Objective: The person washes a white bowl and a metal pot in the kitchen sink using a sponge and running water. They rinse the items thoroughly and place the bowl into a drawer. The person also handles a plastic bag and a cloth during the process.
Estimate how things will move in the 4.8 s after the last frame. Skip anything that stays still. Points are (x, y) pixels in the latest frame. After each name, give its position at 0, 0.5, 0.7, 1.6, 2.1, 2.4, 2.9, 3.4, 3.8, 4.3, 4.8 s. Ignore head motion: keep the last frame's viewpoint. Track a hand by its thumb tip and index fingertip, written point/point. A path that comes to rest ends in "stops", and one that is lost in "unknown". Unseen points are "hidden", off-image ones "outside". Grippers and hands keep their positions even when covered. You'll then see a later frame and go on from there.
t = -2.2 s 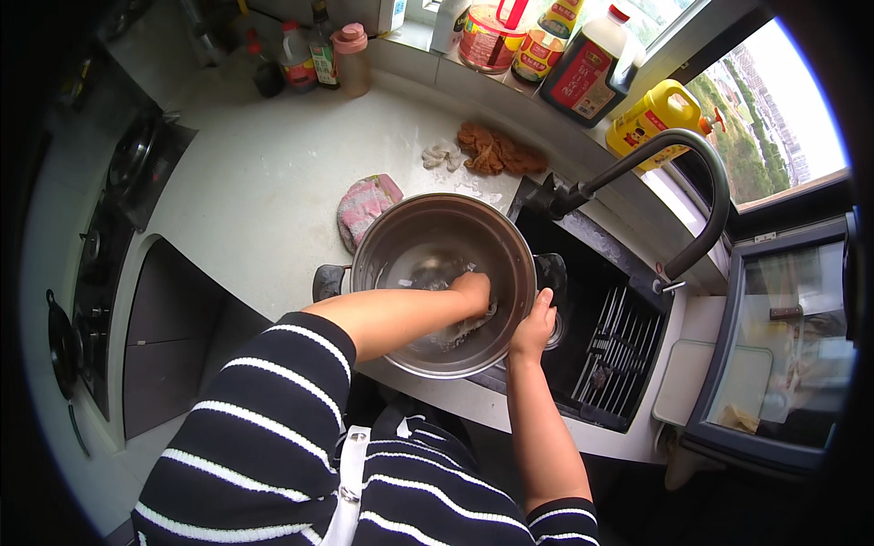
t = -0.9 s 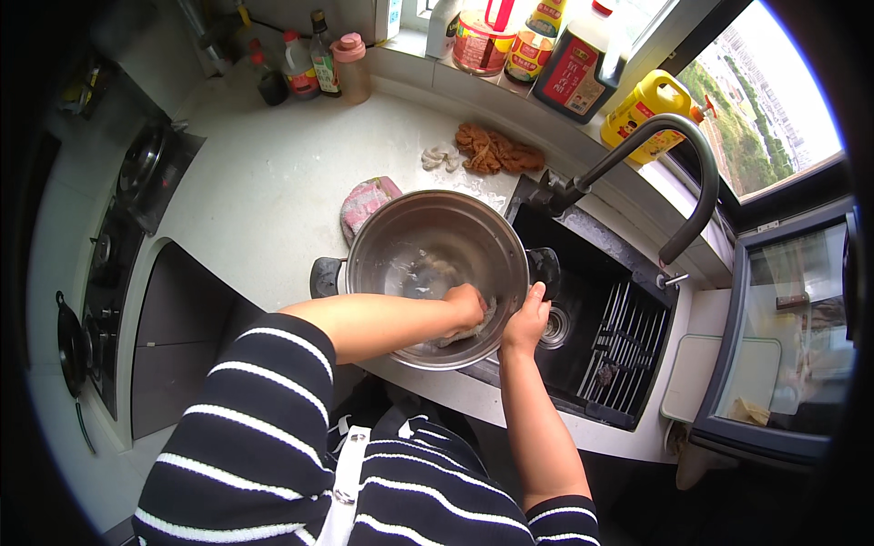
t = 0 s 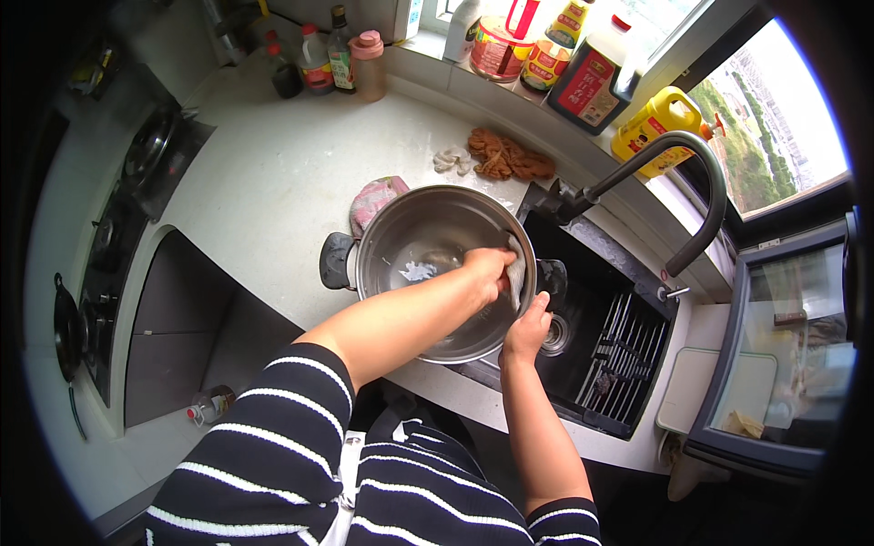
grey dishcloth: (516, 273) (506, 288) (479, 305) (481, 320) (456, 335) (448, 332) (434, 327) (419, 322) (391, 319) (384, 266) (416, 236)
left hand: (512, 254)/(514, 252) (496, 288)/(501, 284) (487, 278)/(489, 278) (468, 323)/(480, 318) (465, 335)/(474, 333) (385, 304)/(384, 298) (385, 304)/(388, 306) (411, 303)/(431, 306) (372, 232)/(371, 203) stops
right hand: (549, 296)/(526, 298) (548, 295)/(521, 298) (545, 292)/(523, 292) (520, 289)/(525, 287) (517, 288)/(525, 287) (516, 286)/(530, 284) (515, 283)/(529, 285) (526, 287)/(564, 292) (391, 313)/(368, 294) (386, 260)/(389, 246) (430, 228)/(450, 215)

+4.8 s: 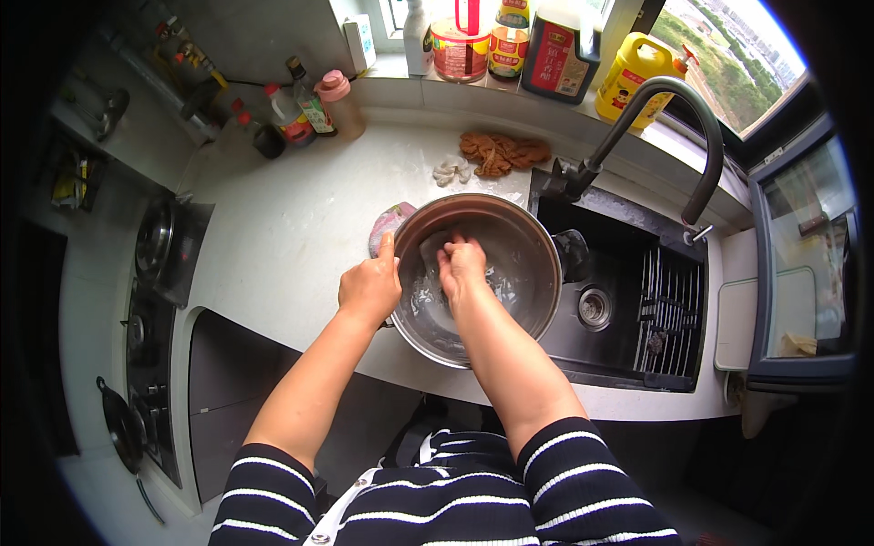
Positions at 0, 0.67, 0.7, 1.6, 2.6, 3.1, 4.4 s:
grey dishcloth: (434, 255) (416, 302) (416, 298) (415, 294) (454, 250) (440, 255) (452, 356)
right hand: (446, 244)/(461, 226) (408, 282)/(412, 274) (408, 275)/(414, 269) (414, 269)/(417, 265) (461, 239)/(463, 233) (460, 241)/(468, 226) (439, 362)/(432, 352)

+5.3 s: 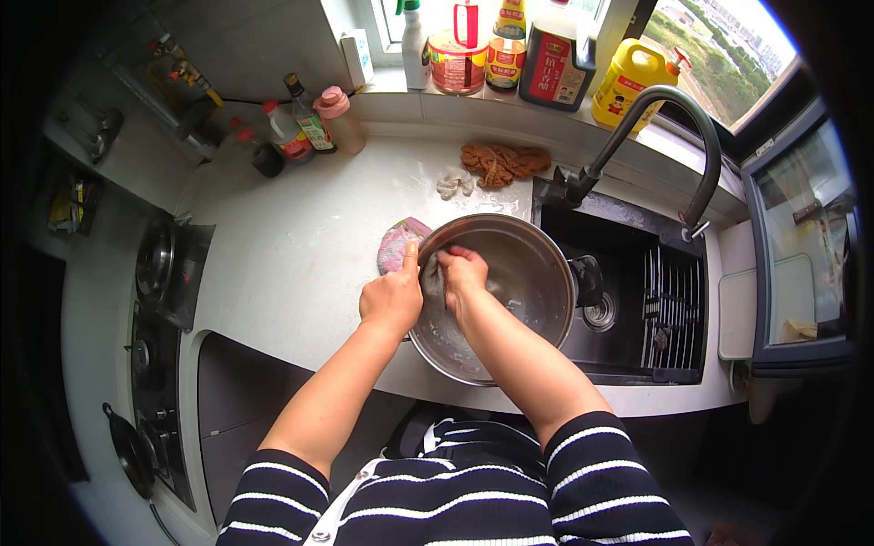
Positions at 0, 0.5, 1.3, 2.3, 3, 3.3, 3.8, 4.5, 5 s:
grey dishcloth: (432, 277) (465, 360) (473, 359) (506, 340) (499, 259) (487, 237) (495, 240) (462, 240) (454, 308)
right hand: (437, 251)/(446, 247) (438, 356)/(435, 349) (459, 358)/(453, 352) (514, 338)/(510, 331) (519, 255)/(522, 254) (483, 239)/(491, 234) (509, 242)/(519, 244) (455, 244)/(467, 231) (458, 308)/(455, 294)

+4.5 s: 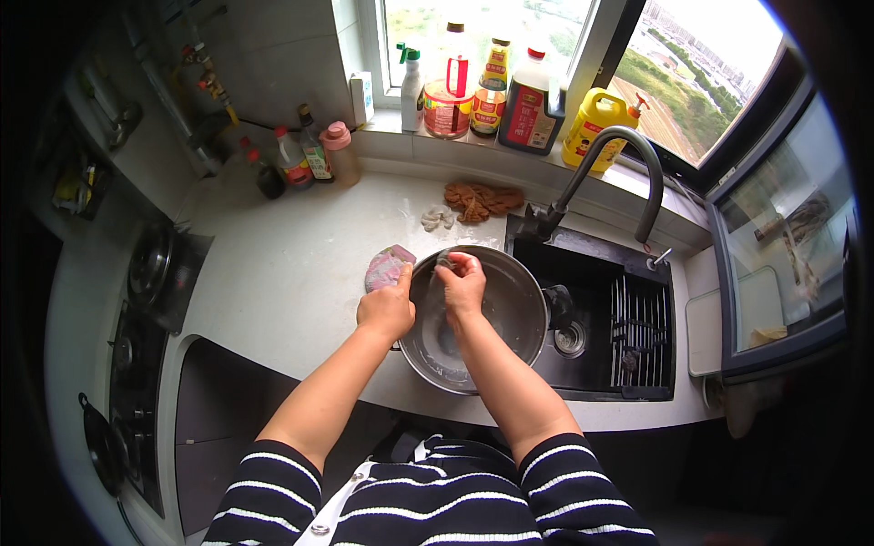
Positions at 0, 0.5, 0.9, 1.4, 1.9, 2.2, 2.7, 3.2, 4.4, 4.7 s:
grey dishcloth: (444, 263) (434, 328) (479, 258) (405, 333) (509, 363) (443, 372) (459, 300) (449, 373) (470, 303) (461, 376)
left hand: (403, 302)/(405, 266) (395, 290)/(392, 274) (384, 292)/(387, 298) (380, 288)/(384, 295) (405, 302)/(392, 307) (407, 303)/(397, 298) (399, 304)/(423, 265) (404, 307)/(423, 264) stops
right hand: (437, 267)/(448, 256) (438, 328)/(435, 315) (474, 257)/(485, 254) (409, 342)/(398, 331) (527, 363)/(522, 366) (457, 375)/(425, 366) (462, 321)/(447, 302) (458, 375)/(430, 369) (476, 318)/(468, 305) (460, 370)/(450, 372)

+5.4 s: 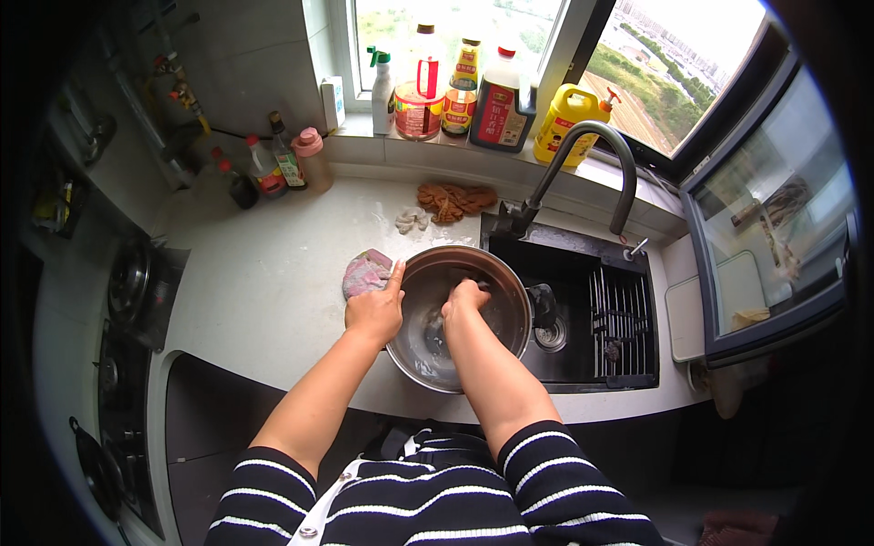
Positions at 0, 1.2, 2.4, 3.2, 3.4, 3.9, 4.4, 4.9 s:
grey dishcloth: (468, 281) (485, 269) (421, 271) (465, 396) (501, 350) (444, 383) (467, 295) (433, 365)
left hand: (399, 296)/(399, 263) (381, 305)/(395, 264) (409, 287)/(400, 266) (394, 293)/(394, 265) stops
right hand: (462, 282)/(476, 283) (495, 269)/(496, 260) (417, 272)/(422, 264) (470, 403)/(458, 398) (527, 363)/(516, 368) (456, 381)/(438, 385) (470, 332)/(466, 322) (451, 364)/(417, 350)

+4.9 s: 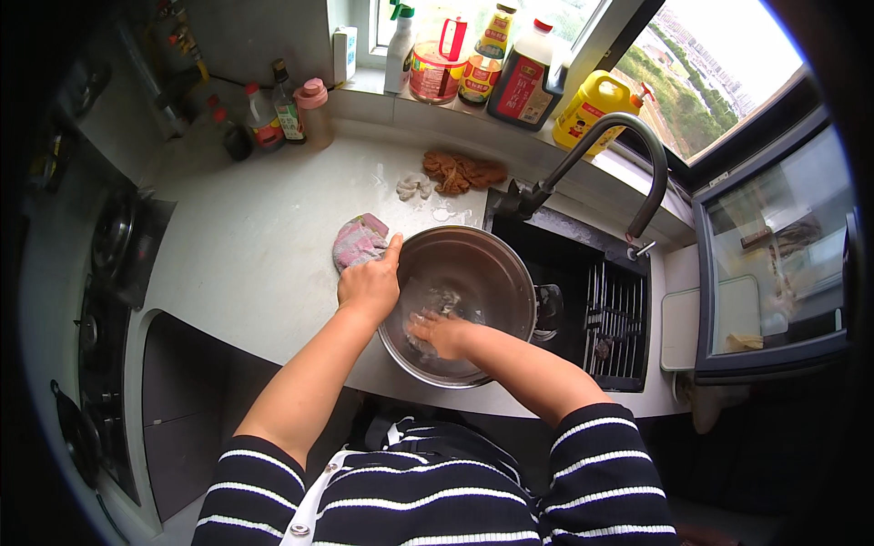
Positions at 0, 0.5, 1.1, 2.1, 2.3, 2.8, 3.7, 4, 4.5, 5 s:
grey dishcloth: (425, 343) (452, 326) (465, 298) (425, 357) (418, 305) (490, 349) (463, 366) (454, 372) (479, 304) (491, 263)
left hand: (389, 270)/(396, 237) (396, 269)/(399, 237) (388, 271)/(399, 236) (393, 269)/(398, 235) (394, 269)/(397, 236) (388, 270)/(393, 238) (409, 255)/(393, 241) (401, 267)/(388, 241) (396, 272)/(384, 260) (400, 272)/(387, 263)
right hand: (443, 344)/(409, 325) (470, 365)/(441, 350) (490, 339)/(477, 338) (442, 364)/(415, 352) (424, 324)/(404, 304) (500, 360)/(498, 351) (398, 259)/(401, 258) (461, 378)/(450, 373) (468, 332)/(465, 322) (512, 273)/(508, 269)

